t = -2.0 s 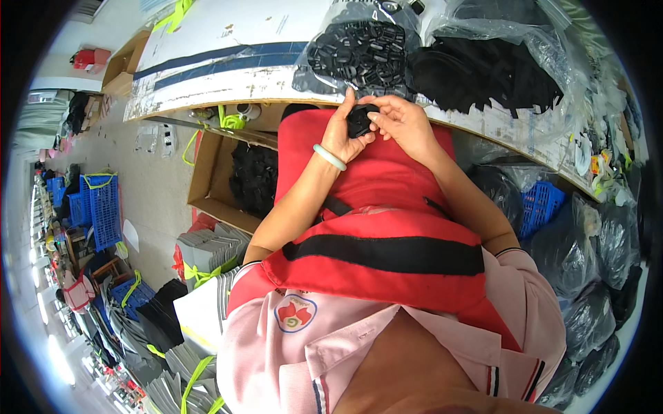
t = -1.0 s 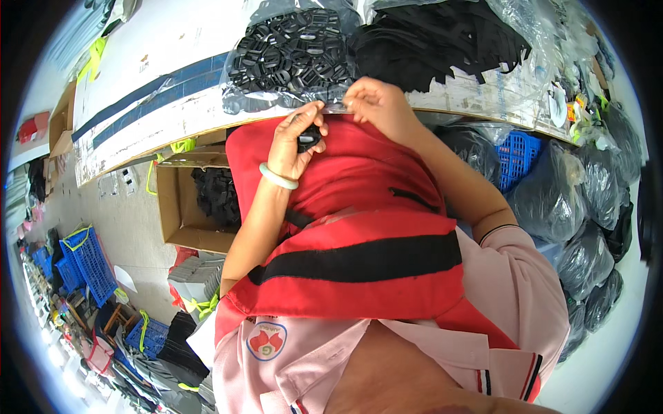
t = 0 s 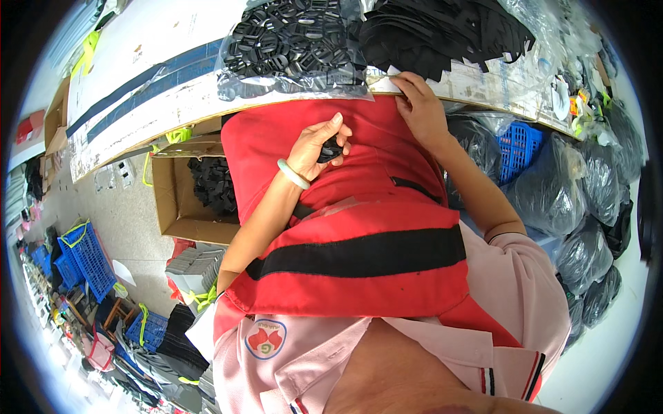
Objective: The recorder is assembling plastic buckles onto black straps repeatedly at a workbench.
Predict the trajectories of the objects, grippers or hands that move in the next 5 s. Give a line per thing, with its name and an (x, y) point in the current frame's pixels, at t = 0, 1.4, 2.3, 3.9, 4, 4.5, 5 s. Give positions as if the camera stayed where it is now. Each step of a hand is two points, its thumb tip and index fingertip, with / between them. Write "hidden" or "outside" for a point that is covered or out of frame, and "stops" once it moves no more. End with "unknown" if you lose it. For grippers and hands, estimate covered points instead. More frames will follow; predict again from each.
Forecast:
handful of black plastic buckles: (330, 151) (348, 151) (322, 152) (306, 139) (304, 138) (294, 144) (297, 161)
black plastic buckle: hidden (369, 130) (336, 125) (322, 116) (320, 114) (319, 121) (326, 141)
short black strap: hidden hidden hidden (334, 129) (335, 132) (323, 134) (324, 149)
left hand: (335, 118)/(347, 132) (362, 127)/(374, 118) (331, 128)/(337, 129) (317, 117)/(319, 113) (316, 118)/(318, 113) (316, 130)/(315, 117) (322, 148)/(322, 138)
right hand: (401, 99)/(394, 81) (376, 130)/(370, 145) (404, 34)/(404, 27) (335, 122)/(337, 121) (337, 126)/(343, 127) (330, 125)/(326, 108) (332, 133)/(329, 141)

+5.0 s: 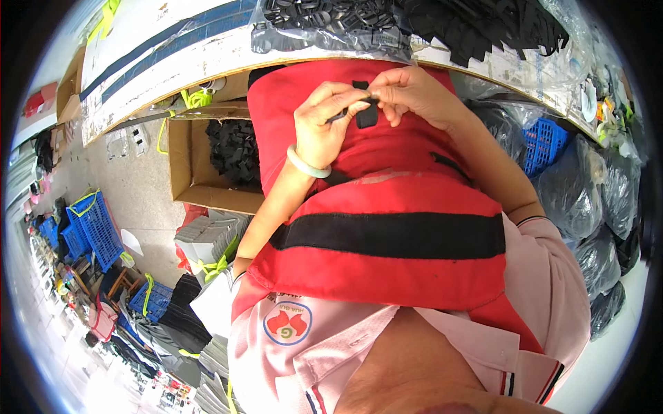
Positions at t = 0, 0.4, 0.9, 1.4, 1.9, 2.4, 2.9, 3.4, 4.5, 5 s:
handful of black plastic buckles: (336, 117) (333, 128) (316, 142) (299, 149) (310, 153) (328, 127) (326, 111) (329, 123) (314, 114) (316, 119)
black plastic buckle: (369, 100) (369, 111) (351, 127) hidden hidden hidden hidden hidden hidden hidden
black plastic buckle: hidden hidden hidden hidden (323, 123) (336, 99) (335, 75) (336, 88) stops
short black strap: (366, 108) (363, 98) (344, 106) hidden hidden hidden hidden hidden hidden hidden
left hand: (364, 107)/(366, 95) (363, 121)/(364, 109) (344, 135)/(347, 126) (319, 145)/(303, 109) (310, 114)/(332, 133) (322, 94)/(339, 99) (330, 80)/(336, 75) (333, 93)/(337, 83) (338, 99)/(335, 89) (336, 104)/(332, 92)
right hand: (375, 92)/(370, 102) (367, 81)/(364, 87) (345, 88)/(346, 88) (310, 141)/(300, 138) (341, 119)/(329, 116) (426, 7)/outside (350, 77)/(344, 76) (352, 83)/(353, 96) (348, 85)/(350, 97) (350, 83)/(340, 89)

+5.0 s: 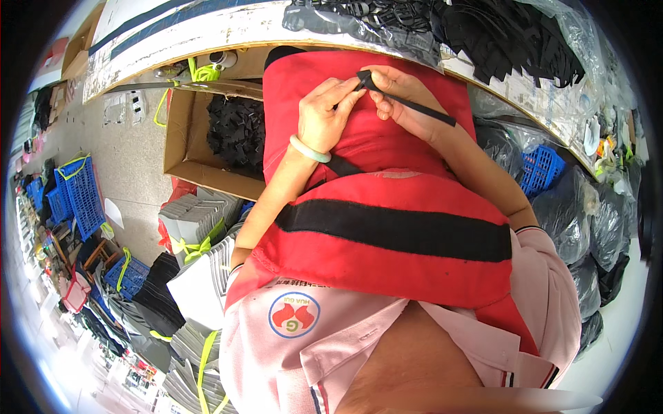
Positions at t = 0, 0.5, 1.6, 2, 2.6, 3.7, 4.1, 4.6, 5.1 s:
handful of black plastic buckles: (336, 106) (343, 110) (326, 122) (330, 133) hidden (337, 128) (339, 126) (330, 94) (340, 93)
black plastic buckle: (363, 82) (359, 79) (372, 109) (374, 121) hidden hidden hidden hidden hidden
black plastic buckle: hidden hidden hidden hidden hidden (357, 105) (358, 98) (363, 74) (365, 70)
short black strap: (406, 103) (371, 86) (365, 98) (370, 98) hidden hidden hidden hidden hidden
short black strap: hidden hidden hidden hidden hidden hidden hidden (403, 120) (414, 100)
left hand: (359, 94)/(358, 81) (348, 77)/(356, 79) (360, 116)/(365, 106) (365, 127)/(370, 119) (243, 145)/(237, 129) (345, 95)/(357, 105) (348, 98)/(355, 103) (358, 84)/(359, 79) (361, 84)/(354, 76)
right hand: (378, 75)/(366, 80) (385, 77)/(374, 72) (375, 93)/(372, 97) (378, 85)/(375, 88) (323, 121)/(317, 118) (439, 48)/(436, 45) outside (377, 87)/(379, 100) (383, 69)/(378, 80)

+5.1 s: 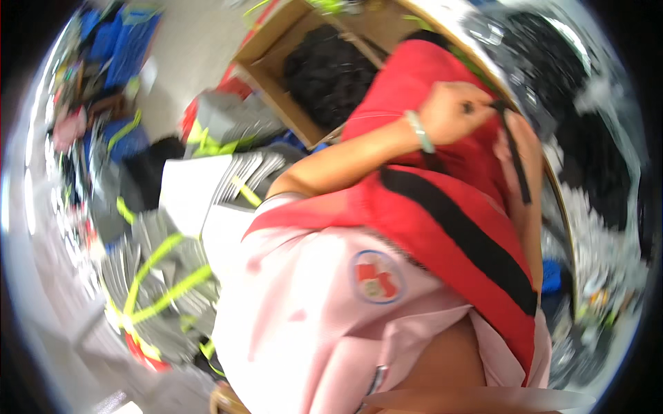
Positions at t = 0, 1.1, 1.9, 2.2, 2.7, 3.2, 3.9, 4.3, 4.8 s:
handful of black plastic buckles: (467, 107) hidden (395, 104) (398, 107) (401, 108) hidden hidden hidden hidden
black plastic buckle: (498, 106) (424, 79) (411, 75) (414, 71) (419, 74) (432, 99) (431, 84) (312, 58) hidden
short black strap: (516, 155) (434, 95) (421, 90) (417, 88) (421, 88) (427, 99) (436, 80) (322, 47) hidden
left hand: (488, 114)/(487, 103) (417, 81)/(426, 82) (405, 77)/(410, 73) (411, 77)/(410, 68) (417, 88)/(418, 75) (421, 108)/(430, 99) (429, 107)/(436, 103) (299, 76)/(278, 57) (402, 75)/(409, 65)
right hand: (511, 116)/(500, 120) (442, 83)/(441, 79) (424, 85)/(428, 93) (421, 80)/(423, 89) (442, 70)/(432, 72) (438, 93)/(433, 94) (444, 78)/(452, 73) (389, 63)/(387, 53) (401, 96)/(398, 95)

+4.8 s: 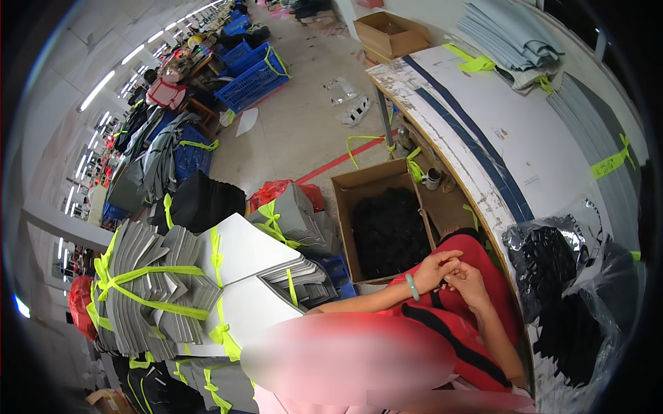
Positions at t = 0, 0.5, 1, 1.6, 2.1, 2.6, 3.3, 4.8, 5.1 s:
handful of black plastic buckles: hidden (451, 299) (469, 310) (479, 300) (479, 292) (467, 298) (470, 299) (455, 266) (467, 278)
black plastic buckle: hidden (473, 291) (485, 308) (501, 290) (499, 289) (488, 291) (493, 290) hidden hidden
short black strap: hidden hidden hidden (524, 317) (500, 318) (489, 313) (490, 302) hidden hidden
left hand: (454, 260)/(461, 254) (467, 284)/(468, 293) (485, 305)/(482, 312) (498, 290)/(499, 295) (494, 294)/(499, 289) (487, 284)/(487, 291) (489, 291)/(492, 288) (455, 268)/(460, 263) (476, 283)/(479, 284)
right hand: (447, 274)/(446, 273) (482, 289)/(477, 286) (533, 317)/(538, 312) (534, 300)/(537, 289) (509, 295)/(501, 294) (496, 295)/(497, 290) (497, 301)/(495, 300) (556, 308)/(556, 305) (549, 306)/(552, 300)

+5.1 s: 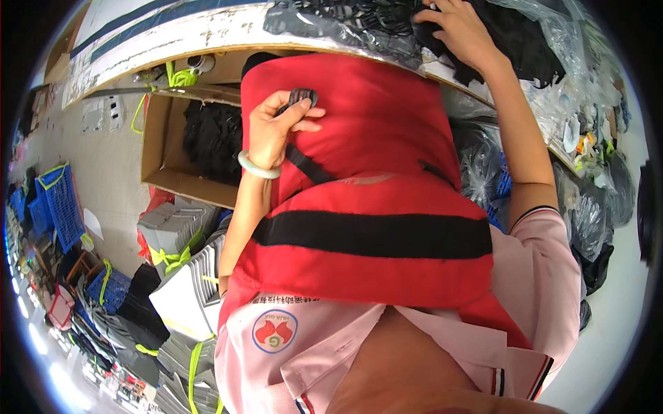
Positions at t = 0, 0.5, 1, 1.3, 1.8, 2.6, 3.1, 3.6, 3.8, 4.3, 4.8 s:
black plastic buckle: (304, 98) (301, 92) (309, 90) (307, 93) (299, 86) (317, 110) (276, 145) hidden hidden hidden hidden
black plastic buckle: hidden hidden hidden hidden hidden hidden hidden (259, 121) (290, 106) (309, 93) (311, 102)
short black strap: hidden hidden (354, 114) (347, 112) (316, 93) (312, 108) (277, 125) hidden hidden hidden hidden
left hand: (301, 101)/(306, 97) (310, 100)/(314, 103) (310, 101)/(309, 95) (305, 102)/(305, 94) (293, 89)/(302, 86) (307, 116)/(311, 107) (260, 150)/(265, 144) (261, 124)/(262, 107) (294, 111)/(297, 91) (314, 103)/(320, 98) (311, 109)/(312, 102)
right hand: (427, 31)/(423, 22) (365, 15)/(362, 15) (320, 82)/(320, 95) (318, 80)/(308, 86) (321, 82)/(318, 81) (318, 92)/(315, 94) (311, 109)/(310, 105) (442, 20)/(441, 13) outside (320, 93)/(323, 106) (319, 86)/(312, 95)

